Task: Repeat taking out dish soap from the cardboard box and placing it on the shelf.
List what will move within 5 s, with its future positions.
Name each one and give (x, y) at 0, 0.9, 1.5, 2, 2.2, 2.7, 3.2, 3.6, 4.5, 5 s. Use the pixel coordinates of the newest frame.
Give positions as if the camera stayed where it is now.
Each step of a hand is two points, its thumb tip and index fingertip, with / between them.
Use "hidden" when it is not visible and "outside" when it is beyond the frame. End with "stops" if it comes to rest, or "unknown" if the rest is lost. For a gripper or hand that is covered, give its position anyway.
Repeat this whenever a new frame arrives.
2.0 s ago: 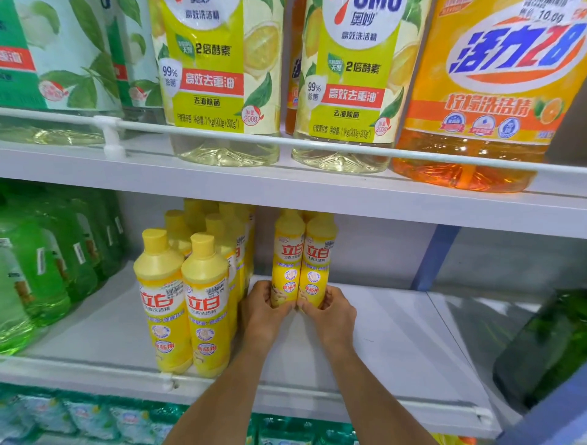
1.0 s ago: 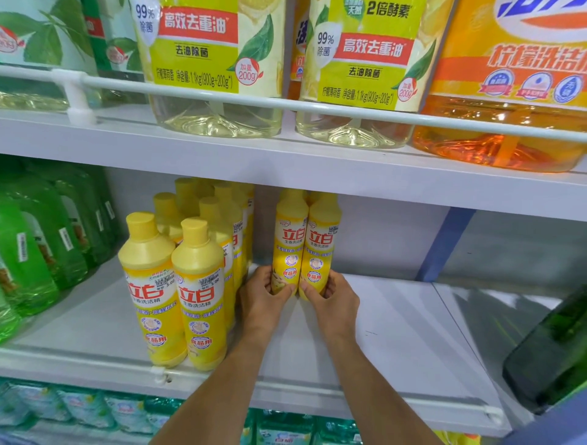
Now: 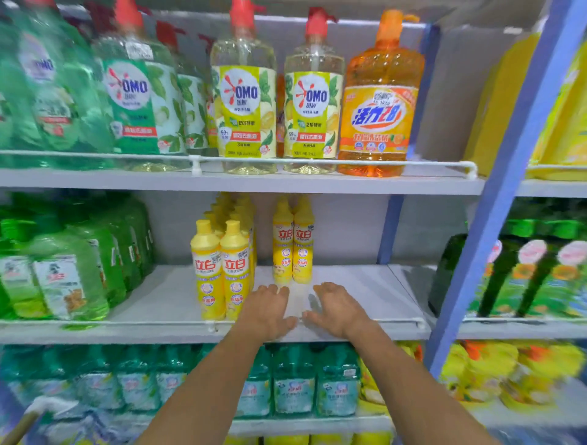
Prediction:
yellow dish soap bottle: hidden outside outside outside outside outside outside outside (208, 360) (287, 265)
yellow dish soap bottle: hidden outside outside outside outside outside outside outside (260, 359) (315, 263)
left hand: (296, 318)/(282, 294) outside outside outside outside outside outside outside (246, 316)/(235, 293) (302, 244)/(285, 227)
right hand: (305, 312)/(318, 290) outside outside outside outside outside outside outside (266, 349)/(277, 314) (310, 259)/(322, 236)

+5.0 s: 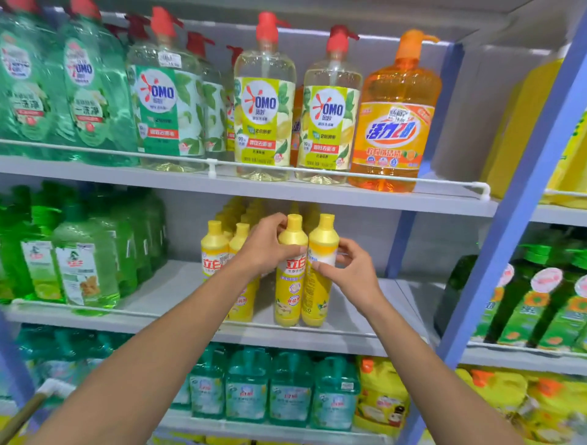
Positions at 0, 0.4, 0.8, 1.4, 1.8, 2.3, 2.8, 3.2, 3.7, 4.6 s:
yellow dish soap bottle: (291, 272) (293, 274) (290, 275) (289, 275) (288, 276) (289, 274) (290, 258) (291, 254) stops
yellow dish soap bottle: (319, 272) (318, 277) (316, 278) (315, 278) (313, 278) (314, 277) (312, 261) (311, 256) stops
left hand: (307, 252)/(293, 234) (308, 257)/(299, 241) (301, 289)/(289, 267) (297, 295)/(287, 271) (295, 296)/(287, 273) (296, 299)/(285, 280) (297, 280)/(285, 267) (297, 277)/(283, 264) (297, 277)/(284, 265) (283, 363)/(272, 328)
right hand: (315, 267)/(329, 245) (311, 272)/(326, 253) (309, 299)/(319, 276) (308, 307)/(319, 282) (299, 302)/(320, 285) (303, 304)/(318, 288) (301, 285)/(316, 273) (301, 281)/(315, 270) (300, 281)/(315, 271) (308, 349)/(323, 317)

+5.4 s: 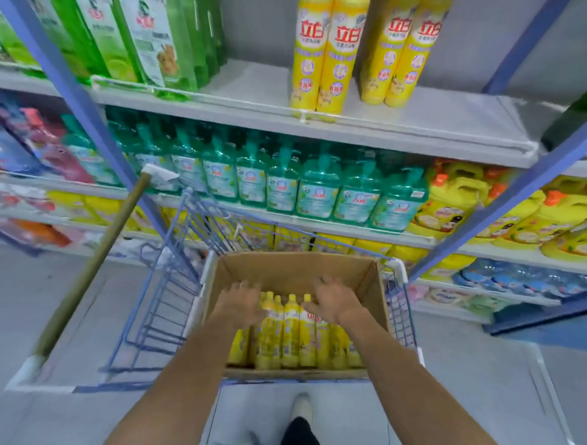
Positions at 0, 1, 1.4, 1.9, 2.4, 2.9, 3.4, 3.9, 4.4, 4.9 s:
yellow dish soap bottle: (239, 342) (239, 324) (241, 324) (247, 306) (292, 216) (396, 102) (447, 10) (422, 36) (421, 39) (424, 42)
yellow dish soap bottle: (266, 334) (265, 331) (265, 335) (271, 317) (320, 226) (431, 122) (473, 27) (447, 49) (443, 54) (451, 51)
left hand: (269, 310)/(257, 284) (251, 310)/(245, 301) (256, 314)/(249, 304) (265, 298)/(258, 282) (309, 211)/(301, 176) (413, 88)/(418, 32) (443, 7)/outside (415, 65)/(401, 34) (406, 82)/(394, 57) (409, 85)/(400, 60)
right hand: (303, 303)/(314, 280) (262, 310)/(273, 308) (263, 314)/(274, 307) (269, 307)/(275, 292) (325, 219)/(332, 193) (429, 104)/(443, 67) (454, 21)/outside (424, 68)/(436, 43) (414, 89)/(429, 68) (424, 90)/(435, 63)

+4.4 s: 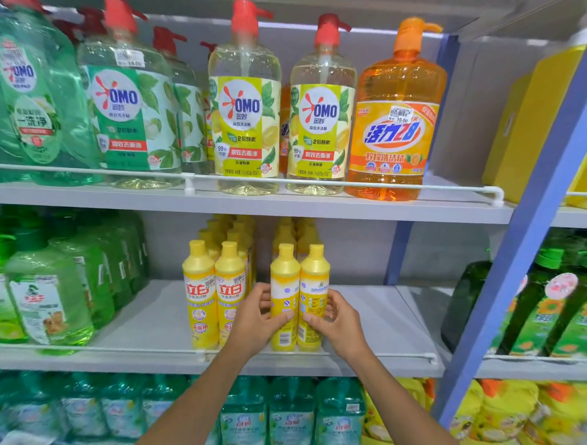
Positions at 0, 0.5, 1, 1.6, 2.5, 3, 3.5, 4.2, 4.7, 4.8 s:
yellow dish soap bottle: (284, 298) (287, 299) (287, 298) (287, 298) (285, 292) (283, 283) stops
yellow dish soap bottle: (313, 298) (316, 299) (317, 298) (315, 297) (313, 292) (308, 284) stops
left hand: (293, 316)/(279, 293) (296, 319)/(286, 295) (298, 315)/(284, 291) (296, 310)/(282, 289) (293, 312)/(278, 297) (291, 302)/(277, 289) (290, 304)/(277, 292) (264, 414)/(248, 363) outside outside
right hand: (303, 318)/(315, 294) (312, 319)/(316, 294) (310, 318)/(316, 291) (307, 318)/(315, 293) (302, 319)/(318, 301) (297, 308)/(316, 294) (296, 308)/(315, 295) (286, 401)/(302, 346) outside outside

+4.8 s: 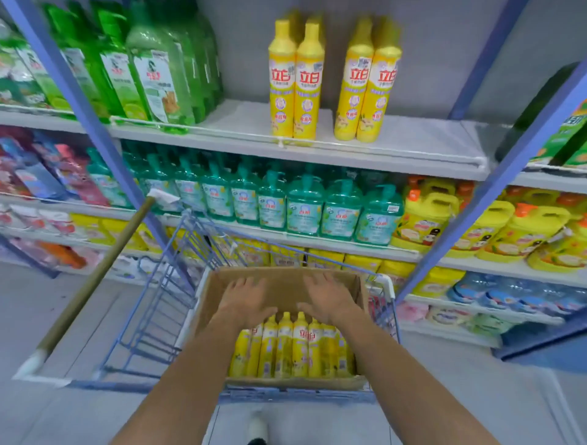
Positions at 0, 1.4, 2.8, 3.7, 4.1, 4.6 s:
yellow dish soap bottle: (241, 351) (242, 341) (271, 194) (379, 38) (374, 54) (366, 68)
yellow dish soap bottle: (300, 346) (299, 346) (314, 214) (402, 61) (395, 69) (389, 79)
left hand: (277, 308)/(263, 281) (254, 327)/(246, 318) (292, 200)/(287, 176) (375, 52)/(367, 20) (375, 68)/(360, 42) (368, 107)/(353, 88)
right hand: (299, 303)/(308, 274) (294, 325)/(306, 318) (310, 209)/(323, 196) (386, 51)/(394, 48) (376, 63)/(388, 57) (374, 98)/(393, 76)

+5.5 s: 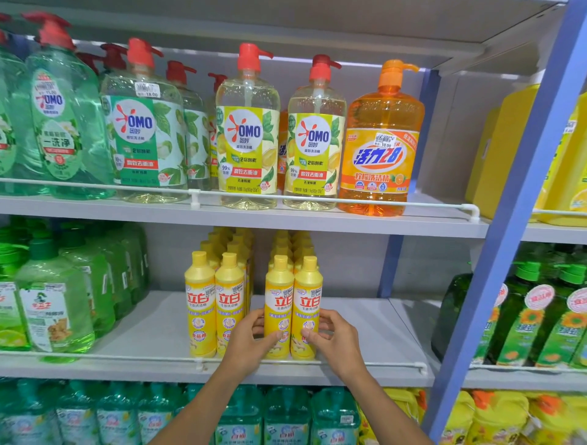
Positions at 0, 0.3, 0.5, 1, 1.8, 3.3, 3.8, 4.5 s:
left hand: (282, 334)/(276, 314) (288, 333)/(274, 309) (288, 332)/(275, 308) (288, 331)/(274, 311) (284, 348)/(265, 323) outside outside outside
right hand: (303, 332)/(313, 314) (298, 330)/(314, 311) (299, 332)/(311, 314) (303, 332)/(311, 314) (305, 338)/(320, 319) outside outside outside

